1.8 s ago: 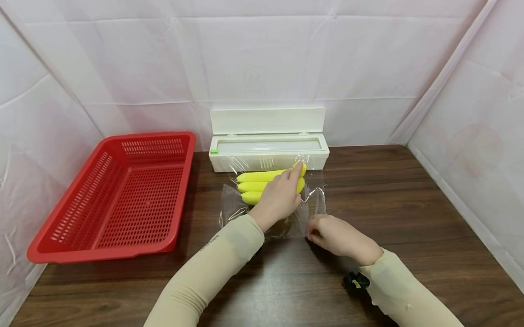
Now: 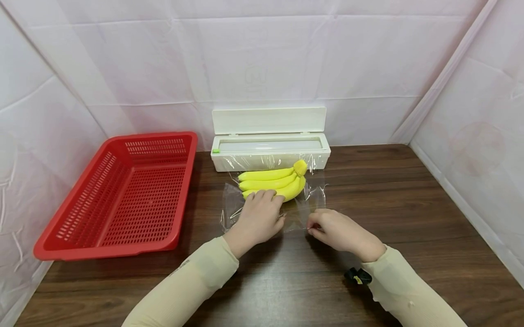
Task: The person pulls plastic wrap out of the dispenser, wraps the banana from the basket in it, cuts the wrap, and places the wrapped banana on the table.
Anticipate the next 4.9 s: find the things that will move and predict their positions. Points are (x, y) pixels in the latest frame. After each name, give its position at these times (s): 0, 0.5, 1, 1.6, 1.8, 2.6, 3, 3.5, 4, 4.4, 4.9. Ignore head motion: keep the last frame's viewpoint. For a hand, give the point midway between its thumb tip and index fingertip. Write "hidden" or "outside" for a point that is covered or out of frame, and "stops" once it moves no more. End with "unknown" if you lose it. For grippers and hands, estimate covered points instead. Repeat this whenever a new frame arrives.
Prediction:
clear plastic wrap: (288, 209) (280, 210) (276, 211) (275, 211) (274, 211) (273, 211) (274, 211) (274, 210) (274, 209) (274, 206) (274, 199)
left hand: (284, 207) (275, 206) (267, 204) (256, 200) (252, 201) (239, 225) (236, 230) (233, 230) (229, 221) (229, 213) (232, 208)
right hand: (310, 229) (311, 229) (311, 229) (312, 230) (311, 230) (312, 230) (312, 229) (315, 227) (317, 220) (323, 210) (318, 203)

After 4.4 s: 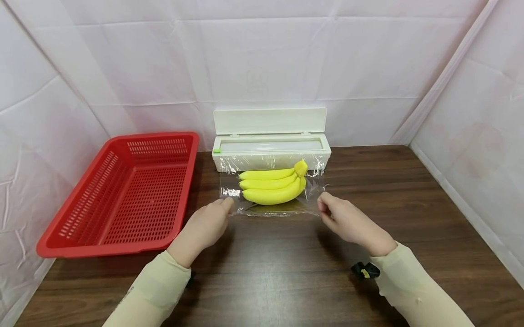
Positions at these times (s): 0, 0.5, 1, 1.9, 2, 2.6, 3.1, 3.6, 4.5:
clear plastic wrap: (274, 206) (275, 199) (274, 192) (274, 191) (274, 192) (274, 190) stops
left hand: (230, 212) (233, 208) (237, 198) (246, 192) (247, 191) (249, 183) (264, 186) (270, 191) (270, 185)
right hand: (323, 210) (318, 204) (314, 194) (307, 191) (306, 190) (302, 186) (300, 185) (303, 186) (281, 195)

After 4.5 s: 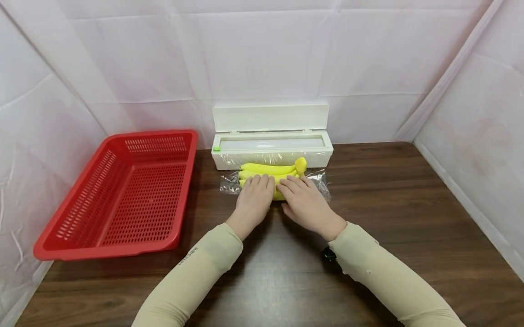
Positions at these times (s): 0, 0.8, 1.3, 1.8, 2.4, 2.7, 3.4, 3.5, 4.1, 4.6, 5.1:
bunch of yellow bananas: (274, 178) (275, 174) (275, 171) (277, 171) (277, 173) (276, 173) (275, 177) (275, 178) (275, 184) (275, 189) (276, 192)
left hand: (271, 184) (269, 181) (270, 177) (271, 178) (272, 181) (272, 181) (271, 180) (271, 181) (272, 187) (272, 192) (273, 196)
right hand: (282, 193) (281, 183) (283, 179) (283, 176) (285, 179) (284, 178) (282, 180) (282, 181) (282, 187) (284, 191) (283, 194)

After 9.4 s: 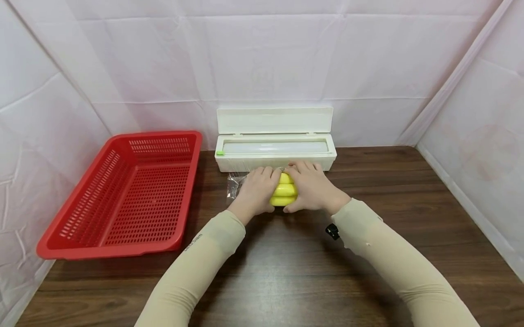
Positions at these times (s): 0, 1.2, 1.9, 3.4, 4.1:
right hand: (285, 189) (286, 186) (286, 188) (288, 182) (286, 176)

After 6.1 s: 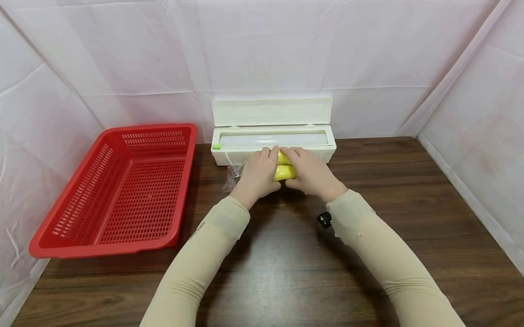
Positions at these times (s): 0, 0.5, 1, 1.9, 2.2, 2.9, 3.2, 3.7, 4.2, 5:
bunch of yellow bananas: (282, 169) (281, 170) (281, 173) (280, 181) (281, 184) (280, 187) (281, 186) (281, 183) stops
left hand: (279, 164) (279, 168) (279, 173) (277, 185) (278, 187) (278, 188) (280, 189) (283, 178) (283, 179) (281, 170)
right hand: (285, 165) (285, 167) (284, 170) (285, 178) (285, 181) (283, 182) (286, 180) (285, 181) (284, 179) (284, 173)

